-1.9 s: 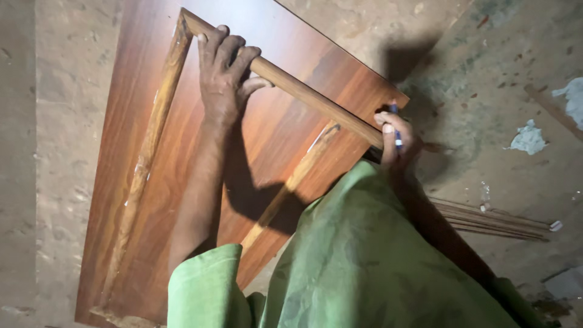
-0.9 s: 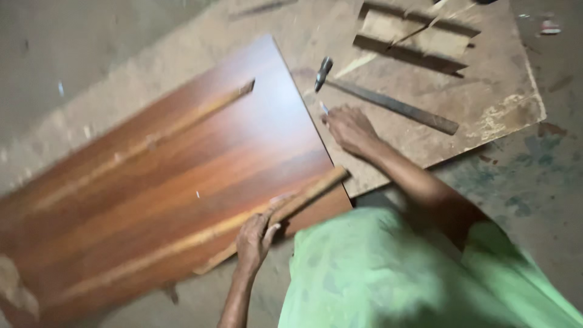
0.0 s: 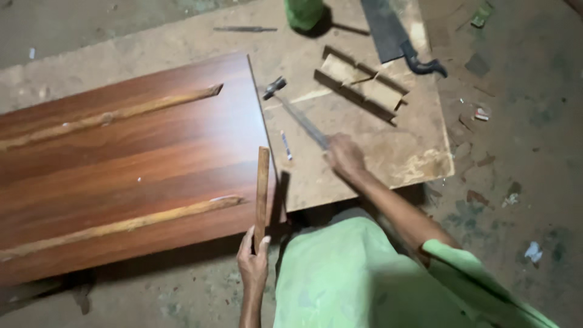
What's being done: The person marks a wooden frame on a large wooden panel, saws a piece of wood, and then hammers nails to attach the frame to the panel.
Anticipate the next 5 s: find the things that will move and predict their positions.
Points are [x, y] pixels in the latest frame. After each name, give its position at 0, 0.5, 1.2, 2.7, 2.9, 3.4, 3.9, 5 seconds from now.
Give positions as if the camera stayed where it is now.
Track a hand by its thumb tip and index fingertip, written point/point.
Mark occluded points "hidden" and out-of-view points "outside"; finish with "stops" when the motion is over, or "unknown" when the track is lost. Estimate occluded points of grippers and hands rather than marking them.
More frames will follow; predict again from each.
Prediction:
wooden molding strip: [261, 221] [365, 166] [434, 158] [479, 141] [480, 140] [480, 140] [478, 140] [479, 134]
hammer: [305, 125] [361, 123] stops
wooden miter box: [362, 84] [415, 97] [435, 162] stops
left hand: [267, 240]/[255, 228] [367, 183]/[354, 167] [434, 169]/[427, 151] [493, 163]/[486, 140] [488, 162]/[488, 142] [486, 160]/[484, 144] [486, 159]/[484, 142] [482, 155]/[481, 139]
right hand: [329, 156]/[331, 138] [420, 118]/[434, 73] [479, 100]/[488, 72] [487, 97]/[487, 71] [488, 96]/[490, 70] [490, 97]/[490, 71] [487, 96]/[488, 69] [494, 58]/[504, 34]

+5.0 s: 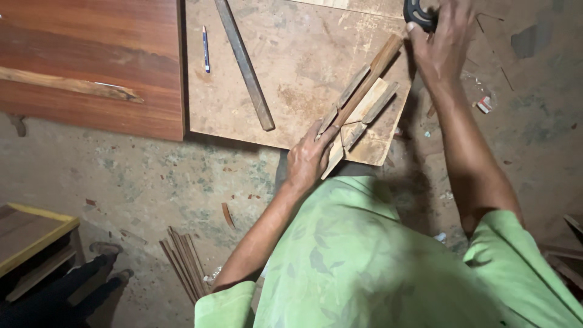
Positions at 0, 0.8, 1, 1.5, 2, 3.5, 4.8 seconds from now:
wooden molding strip: [339, 119] [317, 143] [265, 146] [248, 123] [239, 117] [311, 111] [325, 103]
wooden miter box: [357, 119] [349, 113] [342, 122] [301, 43] [298, 118] [311, 112] [311, 112]
left hand: [331, 143]/[336, 126] [301, 170]/[283, 148] [262, 186]/[250, 171] [247, 162]/[233, 148] [235, 167]/[230, 154] [278, 133]/[267, 103] [333, 111]/[342, 89]
right hand: [413, 28]/outside [375, 97]/[396, 47] [359, 107]/[356, 87] [329, 51]/[319, 37] [311, 138]/[305, 108] [391, 80]/[414, 55] outside/[427, 5]

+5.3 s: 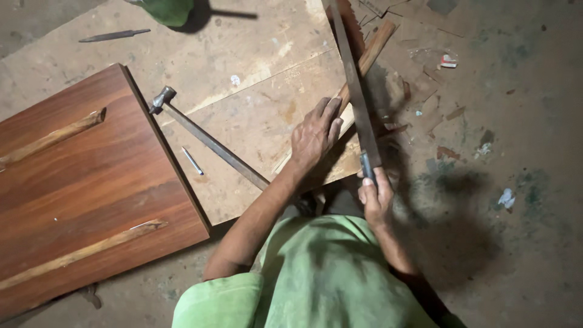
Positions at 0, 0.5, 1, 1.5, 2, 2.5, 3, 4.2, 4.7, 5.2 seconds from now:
wooden molding strip: [333, 108] [333, 108] [336, 103] [334, 100] [335, 97] [334, 98] [330, 101] [328, 100] [330, 95] [331, 94]
hand saw with black handle: [355, 96] [349, 95] [359, 121] [362, 142] [363, 137] [359, 121] [354, 121] [369, 121] [350, 85] [355, 103]
left hand: [340, 123]/[337, 100] [338, 123]/[337, 101] [337, 122]/[334, 99] [335, 118]/[332, 98] [334, 114]/[333, 92] [332, 115]/[331, 93] [331, 115]/[331, 94] [332, 111]/[333, 89] stops
right hand: [368, 179]/[365, 167] [363, 187]/[358, 181] [369, 206]/[363, 200] [369, 220]/[363, 215] [366, 212]/[360, 207] [362, 198]/[357, 193] [361, 196]/[356, 191] [369, 206]/[363, 200] [352, 171]/[348, 169] [355, 178]/[355, 167]

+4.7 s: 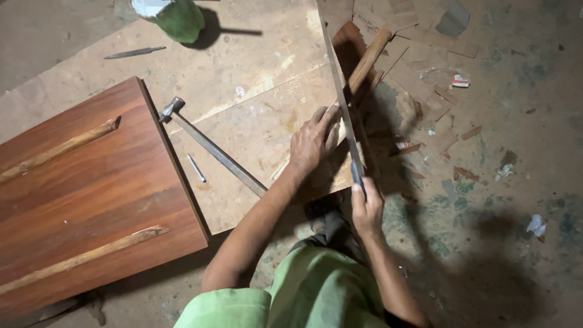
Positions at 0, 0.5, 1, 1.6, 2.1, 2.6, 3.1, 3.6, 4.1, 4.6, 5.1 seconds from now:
hand saw with black handle: [342, 96] [343, 101] [354, 149] [341, 96] [381, 169] [343, 104] [359, 171] [356, 170] [353, 138] [347, 111] [342, 76]
right hand: [358, 185]/[354, 184] [359, 190]/[359, 180] [367, 233]/[364, 224] [357, 185]/[355, 177] [397, 266]/[389, 258] [360, 194]/[354, 189] [373, 264]/[372, 253] [368, 252]/[366, 240] [365, 220]/[365, 206] [359, 195]/[359, 184] [359, 166]/[359, 151]

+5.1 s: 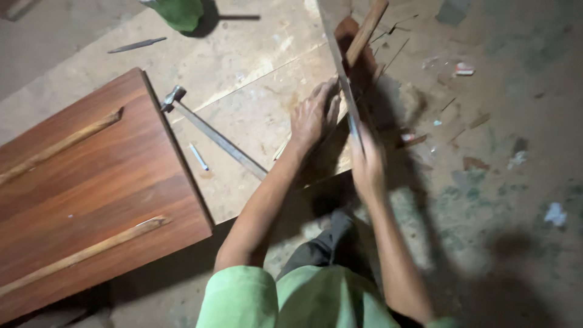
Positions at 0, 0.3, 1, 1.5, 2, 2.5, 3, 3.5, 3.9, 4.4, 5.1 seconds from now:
wooden molding strip: [333, 88] [329, 90] [333, 87] [333, 89] [334, 99] [334, 97] [331, 97] [332, 100] [331, 97] [310, 129] [296, 224]
hand saw with black handle: [335, 55] [350, 111] [329, 39] [329, 39] [330, 43] [331, 51] [339, 84] [358, 160] [347, 125] [384, 142] [292, 57]
left hand: [336, 100]/[334, 80] [334, 100]/[332, 79] [336, 99]/[333, 81] [336, 100]/[335, 80] [338, 105]/[336, 82] [337, 105]/[335, 84] [334, 103]/[333, 81] [336, 106]/[333, 86] [334, 108]/[332, 86] [334, 103]/[331, 82] [311, 211]/[294, 195]
right hand: [355, 143]/[355, 130] [366, 191]/[367, 178] [349, 126]/[349, 116] [347, 112]/[345, 104] [353, 114]/[352, 105] [352, 125]/[351, 115] [358, 159]/[359, 149] [378, 232]/[373, 232] [371, 215]/[367, 210] [408, 246]/[399, 238] [331, 95]/[316, 71]

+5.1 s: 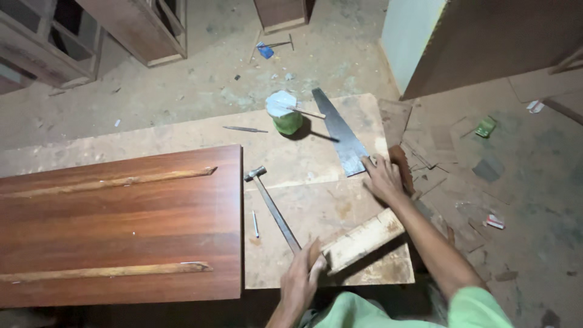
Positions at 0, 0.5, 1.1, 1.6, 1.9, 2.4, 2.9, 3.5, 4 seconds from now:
wooden molding strip: [302, 272] [256, 272] [247, 224] [228, 195] [222, 192] [219, 193] [213, 190] [213, 192] [214, 195]
wooden miter box: [363, 241] [361, 231] [340, 208] [323, 191] stops
hand saw with black handle: [344, 141] [367, 142] [367, 142] [367, 142] [367, 142] hidden hidden hidden hidden
left hand: [318, 266]/[310, 246] [284, 260]/[286, 252] [256, 239]/[262, 232] [219, 209]/[224, 188] [219, 200]/[223, 183] [218, 200]/[222, 183] [213, 202]/[216, 179] [211, 204]/[217, 182] [212, 207]/[217, 185]
right hand: [367, 181]/[362, 159] [361, 239]/[351, 212] [252, 251]/[262, 239] [226, 218]/[238, 207] [221, 224]/[228, 212] [214, 225]/[220, 214] [253, 240]/[259, 231] [236, 248]/[241, 238] [236, 248]/[240, 240]

